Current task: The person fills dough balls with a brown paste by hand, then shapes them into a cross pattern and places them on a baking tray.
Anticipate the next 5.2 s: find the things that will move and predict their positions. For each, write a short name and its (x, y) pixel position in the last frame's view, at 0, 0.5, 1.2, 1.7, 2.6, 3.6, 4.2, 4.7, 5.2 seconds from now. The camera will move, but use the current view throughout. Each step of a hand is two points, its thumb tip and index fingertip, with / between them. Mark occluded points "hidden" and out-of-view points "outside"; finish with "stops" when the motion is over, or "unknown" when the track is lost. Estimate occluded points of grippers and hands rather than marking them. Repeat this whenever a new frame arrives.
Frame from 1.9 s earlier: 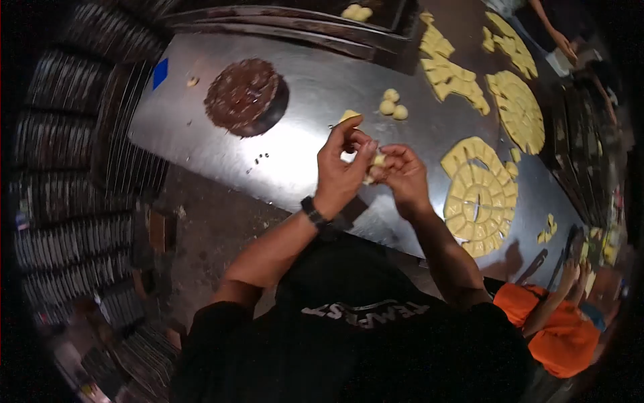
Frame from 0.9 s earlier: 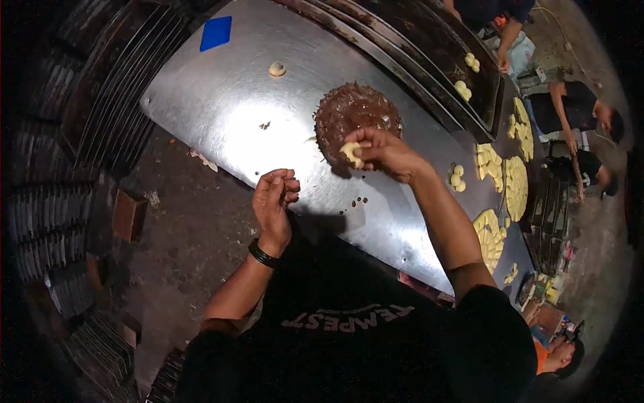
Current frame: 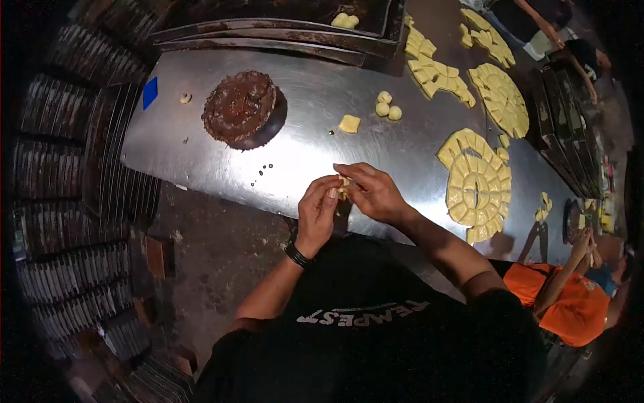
yellow dough piece: (344, 186) (374, 183) (394, 181) (407, 179) (393, 106) hidden hidden hidden hidden
cluster of yellow dough balls: (387, 106) (387, 106) (387, 106) (387, 106) (382, 112) (344, 21) stops
yellow dough piece: hidden hidden hidden hidden hidden hidden (428, 88) (305, 181) (249, 152)
left hand: (332, 188)/(339, 182) (316, 201)/(326, 194) (308, 204)/(314, 196) (295, 175)/(304, 173) (385, 94)/(388, 101) (186, 100)/(202, 95) (309, 146)/(326, 148) (292, 151)/(280, 135) (180, 171)/(188, 164)
right hand: (352, 187)/(345, 178) (376, 200)/(374, 191) (392, 165)/(394, 162) (402, 167)/(405, 163) (390, 109)/(390, 99) outside (428, 89)/(432, 88) (306, 179)/(300, 157) (215, 127)/(208, 123)

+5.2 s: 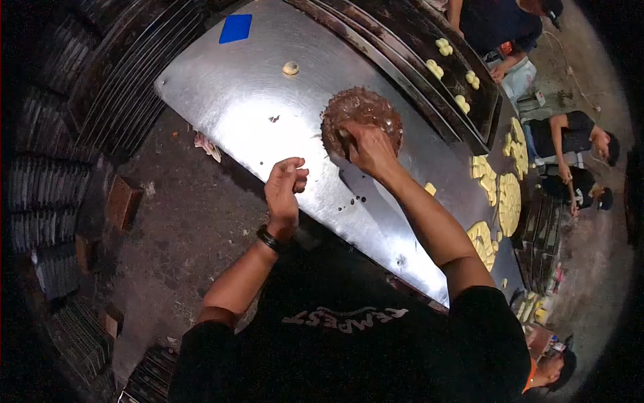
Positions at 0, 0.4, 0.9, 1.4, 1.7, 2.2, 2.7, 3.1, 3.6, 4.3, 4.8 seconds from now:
yellow dough piece: (394, 198) (371, 160) (412, 242) (424, 235) (426, 250) (432, 247) (438, 243) (453, 156) (435, 156) stops
yellow dough piece: (430, 188) (430, 188) (430, 188) (430, 188) (430, 188) (430, 188) (430, 188) (430, 188) (431, 202) (378, 232) (360, 154)
left hand: (289, 166)/(296, 160) (294, 162)/(309, 157) (412, 240)/(414, 235) (430, 264)/(435, 243) (416, 261)/(425, 254) (414, 267)/(416, 259) (412, 247)/(413, 242) (412, 207)/(415, 203) (416, 217)/(415, 211) (360, 210)/(367, 196) (286, 170)/(296, 165)
right hand: (353, 143)/(344, 131) (382, 162)/(371, 145) (427, 249)/(420, 235) (429, 245)/(433, 236) (423, 269)/(426, 263) (441, 245)/(442, 241) (439, 242)/(444, 237) (453, 159)/(464, 154) (432, 205)/(438, 194) (387, 227)/(371, 210) (365, 151)/(359, 142)

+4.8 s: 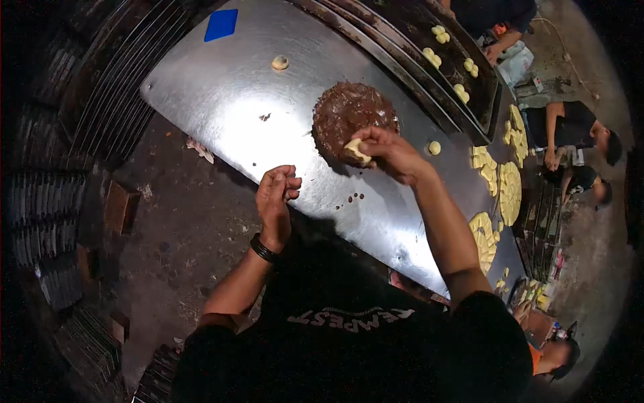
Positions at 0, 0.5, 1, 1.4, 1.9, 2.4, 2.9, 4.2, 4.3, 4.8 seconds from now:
yellow dough piece: (356, 151) (414, 230) (441, 257) (431, 247) (438, 217) (444, 187) (448, 158) (442, 153) stops
yellow dough piece: hidden hidden hidden hidden hidden hidden hidden (410, 259) (392, 255) (357, 151)
left hand: (279, 173)/(289, 166) (412, 228)/(415, 224) (445, 270)/(444, 258) (420, 256)/(421, 248) (408, 233)/(409, 226) (428, 261)/(429, 254) (410, 222)/(409, 214) (425, 240)/(416, 213) (400, 233)/(386, 198) (293, 182)/(299, 175)
right hand: (361, 148)/(354, 139) (427, 242)/(419, 218) (444, 263)/(447, 255) (428, 262)/(429, 259) (442, 246)/(445, 243) (448, 244)/(452, 239) (453, 150)/(451, 155) (428, 266)/(413, 233) (406, 261)/(386, 230) (361, 157)/(352, 145)

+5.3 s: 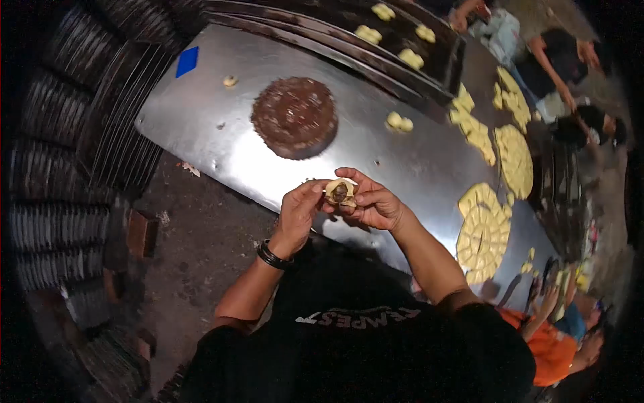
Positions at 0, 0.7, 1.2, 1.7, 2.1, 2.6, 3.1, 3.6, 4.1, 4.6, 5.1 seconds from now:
yellow dough piece: (340, 192) (359, 201) (414, 230) (423, 200) (430, 173) (438, 135) (395, 134) stops
yellow dough piece: hidden hidden hidden hidden hidden hidden hidden (449, 144) (349, 232) (276, 130) (325, 164)
left hand: (316, 184)/(333, 183) (359, 207)/(365, 195) (384, 222)/(388, 214) (368, 230)/(367, 220) (359, 210)/(362, 202) (330, 170)/(336, 165) (336, 214)/(340, 206) (383, 216)/(377, 204) (339, 198)/(324, 167) (225, 171)/(230, 164) (300, 155)/(322, 158)
right hand: (355, 200)/(336, 173) (372, 207)/(370, 193) (412, 248)/(416, 248) (427, 215)/(427, 210) (432, 201)/(435, 196) (433, 131)/(441, 126) (461, 142)/(460, 138) (450, 147)/(450, 139) (349, 229)/(331, 199) (282, 134)/(275, 127) (338, 167)/(324, 146)

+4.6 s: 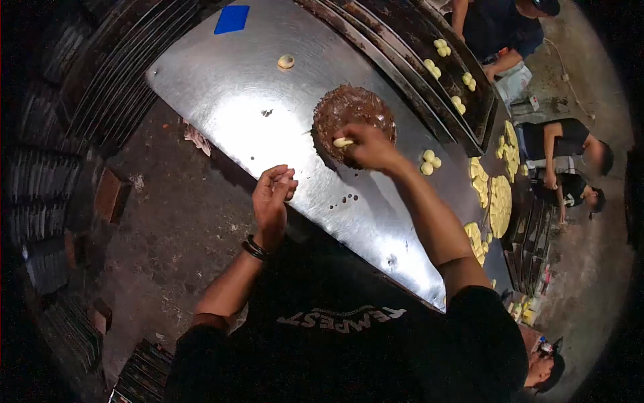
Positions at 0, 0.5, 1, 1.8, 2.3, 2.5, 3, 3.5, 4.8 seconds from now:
yellow dough piece: (429, 155) (429, 155) (429, 155) (429, 155) (429, 155) (429, 155) (429, 155) (429, 155) (407, 34)
yellow dough piece: (437, 162) (437, 162) (437, 162) (437, 162) (437, 162) (437, 162) (437, 162) (437, 162) (412, 40)
yellow dough piece: (427, 168) (427, 168) (427, 168) (427, 168) (427, 168) (427, 168) (427, 168) (427, 168) (404, 52)
yellow dough piece: (343, 143) (390, 198) (406, 246) (421, 248) (424, 249) (425, 249) (427, 250) (426, 173) (409, 58)
left hand: (285, 177)/(288, 168) (388, 190)/(396, 193) (416, 252)/(417, 248) (417, 243)/(419, 236) (405, 249)/(400, 239) (400, 260)/(396, 251) (397, 223)/(396, 217) (413, 194)/(414, 191) (305, 15)/(327, 28)
right hand: (349, 151)/(341, 139) (413, 208)/(399, 182) (422, 253)/(419, 242) (421, 267)/(422, 264) (435, 246)/(435, 243) (430, 239)/(431, 237) (436, 236)/(437, 236) (438, 172)/(440, 169) (412, 35)/(408, 30)

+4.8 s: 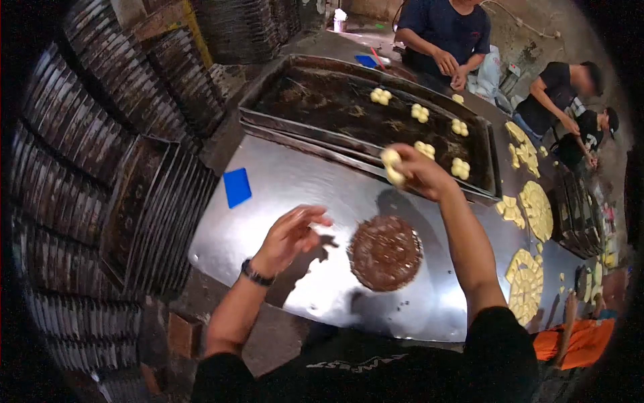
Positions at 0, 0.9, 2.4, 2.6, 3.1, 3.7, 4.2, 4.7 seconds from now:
yellow dough piece: (388, 157) (283, 103) (283, 103) (283, 103) (283, 103) (283, 103) hidden hidden
yellow dough piece: (395, 159) (290, 106) (290, 106) (290, 106) (290, 106) (290, 106) hidden hidden
yellow dough piece: (394, 176) (277, 109) (277, 109) (277, 109) (277, 109) (277, 109) hidden hidden
yellow dough piece: (401, 178) (284, 111) (284, 111) (284, 111) (284, 111) (284, 111) hidden hidden
scored yellow dough sheet section: (517, 282) (517, 282) (517, 284) (517, 286) (497, 251) (454, 232) stops
yellow dough piece: hidden hidden hidden hidden (515, 263) (503, 295) (446, 331) (365, 271)
left hand: (301, 211)/(324, 210) (326, 253)/(353, 250) (524, 268)/(523, 263) (526, 276)/(525, 273) (500, 232)/(497, 227) (508, 280)/(503, 272) (431, 323)/(424, 302) (327, 332)/(330, 326)
right hand: (393, 166)/(387, 154) (449, 197)/(443, 193) (521, 303)/(523, 304) (524, 297)/(524, 298) (520, 258)/(518, 256) (503, 297)/(504, 287) (451, 331)/(434, 321) (369, 274)/(364, 267)

